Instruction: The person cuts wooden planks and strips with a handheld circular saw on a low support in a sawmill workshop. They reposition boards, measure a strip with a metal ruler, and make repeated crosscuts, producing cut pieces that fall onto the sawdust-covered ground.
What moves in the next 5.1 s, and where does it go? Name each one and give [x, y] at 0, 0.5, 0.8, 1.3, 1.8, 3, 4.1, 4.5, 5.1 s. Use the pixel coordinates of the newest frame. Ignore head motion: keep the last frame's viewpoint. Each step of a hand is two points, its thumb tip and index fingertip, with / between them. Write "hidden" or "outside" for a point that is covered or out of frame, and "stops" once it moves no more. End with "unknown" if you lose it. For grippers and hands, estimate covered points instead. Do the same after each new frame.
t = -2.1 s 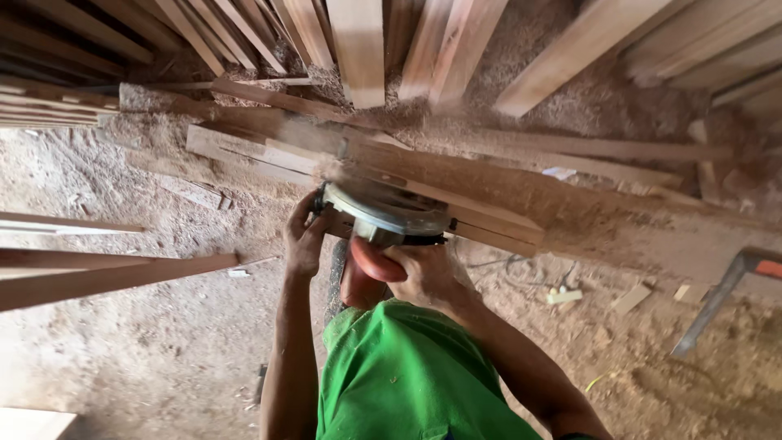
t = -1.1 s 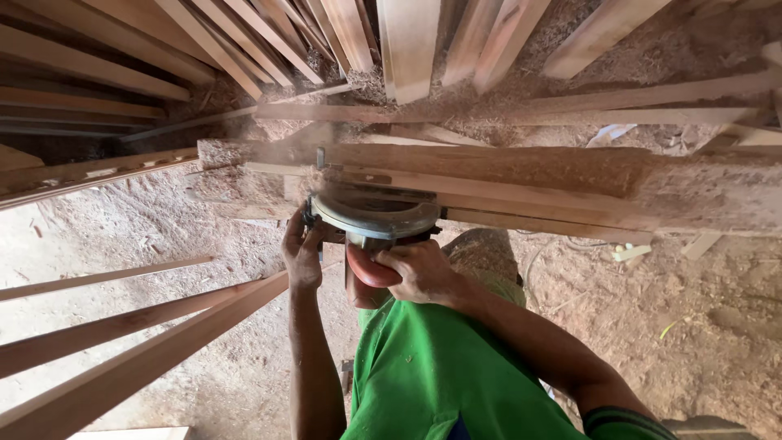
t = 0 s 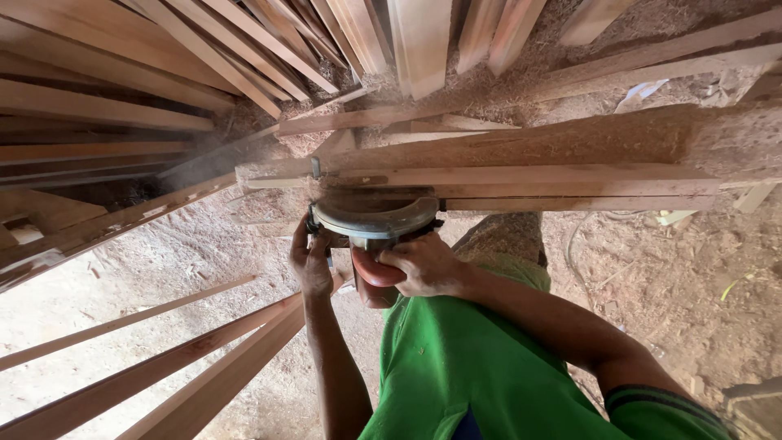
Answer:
red and silver circular saw: [373, 238] [359, 237] [340, 238] [288, 240] [504, 222] outside outside stops
metal try square with orange handle: outside outside outside outside outside outside outside [680, 253] [517, 261]
left hand: [325, 229]/[311, 212] [309, 228]/[296, 211] [296, 230]/[285, 210] [238, 238]/[216, 220] [364, 240]/[332, 204] outside outside [677, 214]/[656, 225] [519, 232]/[516, 245]
right hand: [396, 277]/[379, 261] [376, 277]/[364, 261] [350, 280]/[345, 264] [301, 280]/[290, 267] [519, 261]/[508, 251] outside outside [747, 190]/[737, 158] [511, 184]/[500, 173]

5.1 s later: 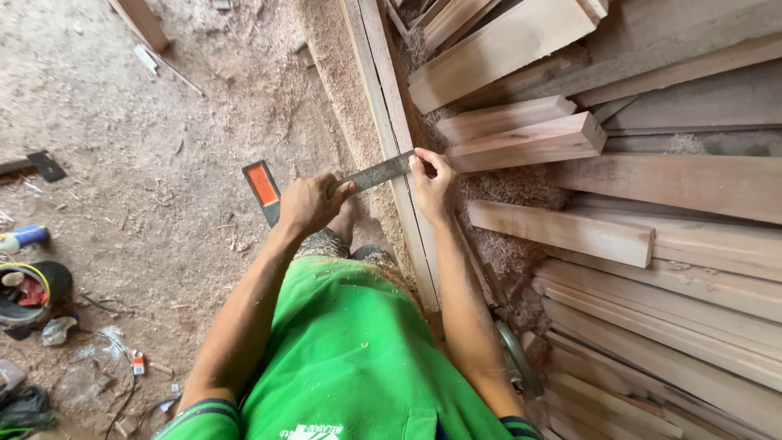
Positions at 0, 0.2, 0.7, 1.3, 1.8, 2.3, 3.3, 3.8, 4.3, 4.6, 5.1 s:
red and silver circular saw: [511, 354] [511, 354] [511, 354] [511, 354] [511, 354] [511, 354] [494, 360] [488, 423] [456, 412] [445, 420] [452, 428]
thick rough wooden plank: [391, 128] [391, 128] [391, 128] [391, 128] [391, 128] [389, 141] [403, 157] [429, 187] [421, 166] [394, 120] [391, 103]
metal try square with orange handle: [332, 187] [334, 187] [339, 187] [333, 200] [538, 335] [508, 428] stops
left hand: [355, 186]/[334, 194] [350, 187]/[330, 196] [354, 186]/[334, 200] [352, 205]/[328, 207] [455, 286]/[466, 283] [450, 247]/[392, 214] [366, 260]/[343, 239] [378, 185]/[389, 179] [431, 190]/[452, 188] [411, 140]/[426, 145] [424, 210]/[441, 207]
right hand: [410, 149]/[414, 139] [411, 154]/[415, 145] [414, 163]/[416, 155] [417, 179]/[426, 164] [537, 384]/[527, 380] [484, 428]/[474, 435] [485, 381]/[499, 367] [464, 414]/[483, 403] [429, 391]/[446, 382] [418, 398]/[436, 387] [421, 427]/[448, 415]

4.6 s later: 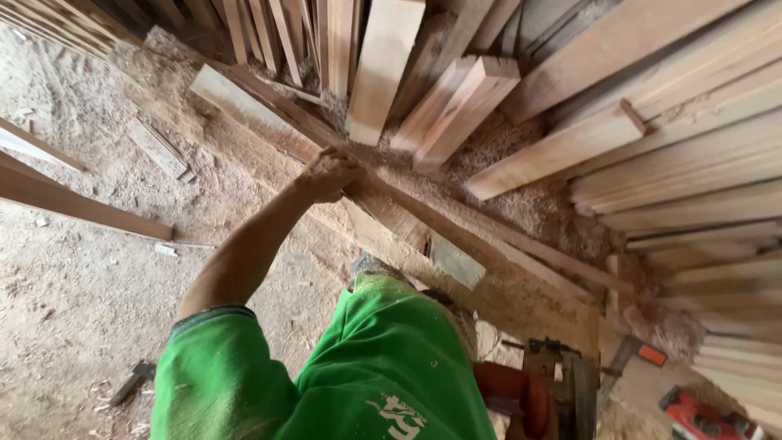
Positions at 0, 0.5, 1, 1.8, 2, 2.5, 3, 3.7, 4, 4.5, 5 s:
red and silver circular saw: [547, 394] [544, 398] [505, 358] [481, 327] [476, 325] [457, 316] [440, 301] [415, 279] [405, 270] [383, 253] [364, 244]
left hand: [352, 182]/[367, 177] [401, 227]/[415, 214] [442, 306]/[414, 266] [433, 288]/[421, 257] [426, 285]/[414, 255] [409, 272]/[395, 234] [394, 265]/[391, 240] [375, 243]/[359, 202] [368, 236]/[358, 205] [342, 225]/[312, 180] [326, 217]/[309, 171]
right hand: [513, 387]/[525, 366] [519, 413]/[538, 388] [510, 396]/[512, 360] [492, 366]/[493, 348] [485, 362]/[487, 347] [460, 349]/[462, 333] [442, 336]/[446, 320] [414, 311]/[419, 298] [400, 300]/[403, 288] [380, 288]/[383, 271] [356, 270]/[358, 258]

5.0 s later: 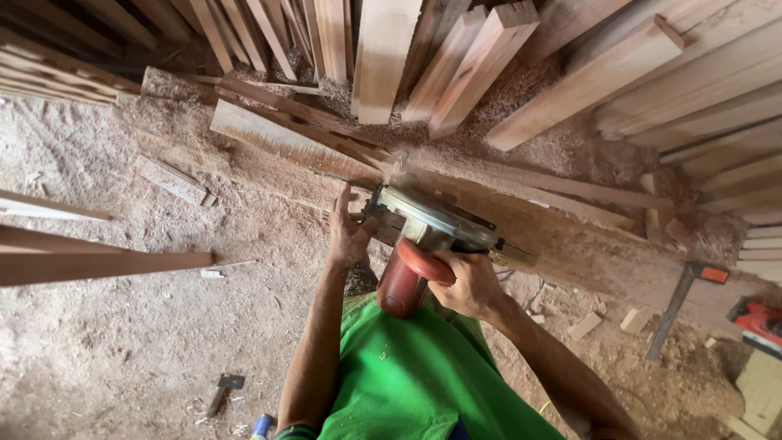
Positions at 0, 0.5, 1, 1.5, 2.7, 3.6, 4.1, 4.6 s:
red and silver circular saw: [424, 241] [401, 233] [381, 223] [355, 210] [296, 187] [257, 178] [239, 165] [407, 235]
left hand: [373, 218]/[344, 177] [358, 204]/[340, 178] [335, 202]/[278, 169] [312, 191]/[293, 162] [257, 162]/[228, 134] [223, 152]/[220, 134] [205, 138]/[212, 127] [223, 201]/[236, 198]
right hand: [429, 273]/[428, 260] [403, 263]/[402, 248] [388, 253]/[388, 243] [350, 242]/[350, 230] [286, 216]/[287, 206] [238, 200]/[242, 191] [195, 194]/[192, 166] [383, 257]/[382, 232]

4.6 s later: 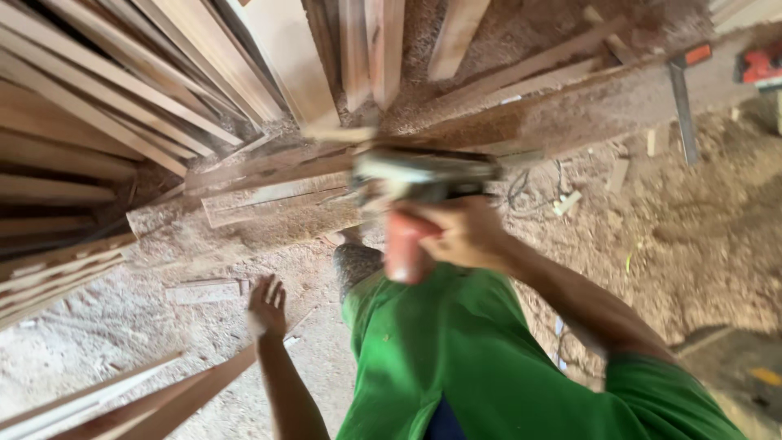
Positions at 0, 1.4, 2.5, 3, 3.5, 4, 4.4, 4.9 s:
red and silver circular saw: [418, 198] [571, 171] [538, 171] [548, 167] [542, 168] [512, 173] [484, 182] [452, 190]
left hand: [254, 276]/[262, 268] [506, 187]/[462, 175] [482, 186]/[441, 172] [498, 182]/[458, 164] [489, 182]/[437, 174] [462, 191]/[437, 176] [432, 198]/[404, 185] [401, 205]/[371, 192]
right hand: [411, 229]/[397, 209] [624, 192]/[606, 171] [573, 184]/[569, 175] [587, 186]/[577, 178] [577, 188]/[570, 176] [548, 193]/[545, 183] [518, 201]/[515, 191] [485, 210]/[483, 202]

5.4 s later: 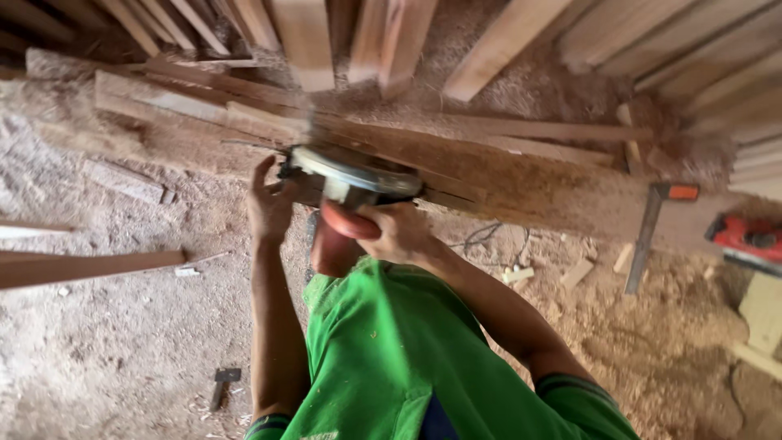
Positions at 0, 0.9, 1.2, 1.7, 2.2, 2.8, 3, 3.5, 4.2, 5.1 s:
red and silver circular saw: [349, 199] [304, 186] [290, 184] [259, 177] [224, 170] [186, 164] [171, 160] [150, 162] [57, 135] [489, 186]
left hand: [291, 186]/[270, 157] [252, 171]/[230, 142] [240, 167]/[230, 141] [204, 165]/[207, 146] [170, 158]/[172, 137] [132, 149]/[138, 134] [117, 147]/[118, 126] [97, 142]/[100, 126] outside [483, 222]/[534, 183]
right hand: [354, 228]/[354, 223] [303, 216]/[303, 208] [296, 213]/[297, 208] [257, 208]/[254, 196] [216, 202]/[210, 184] [180, 198]/[172, 176] [166, 194]/[155, 178] [155, 206]/[137, 178] [49, 172]/[34, 150] [452, 241]/[462, 225]

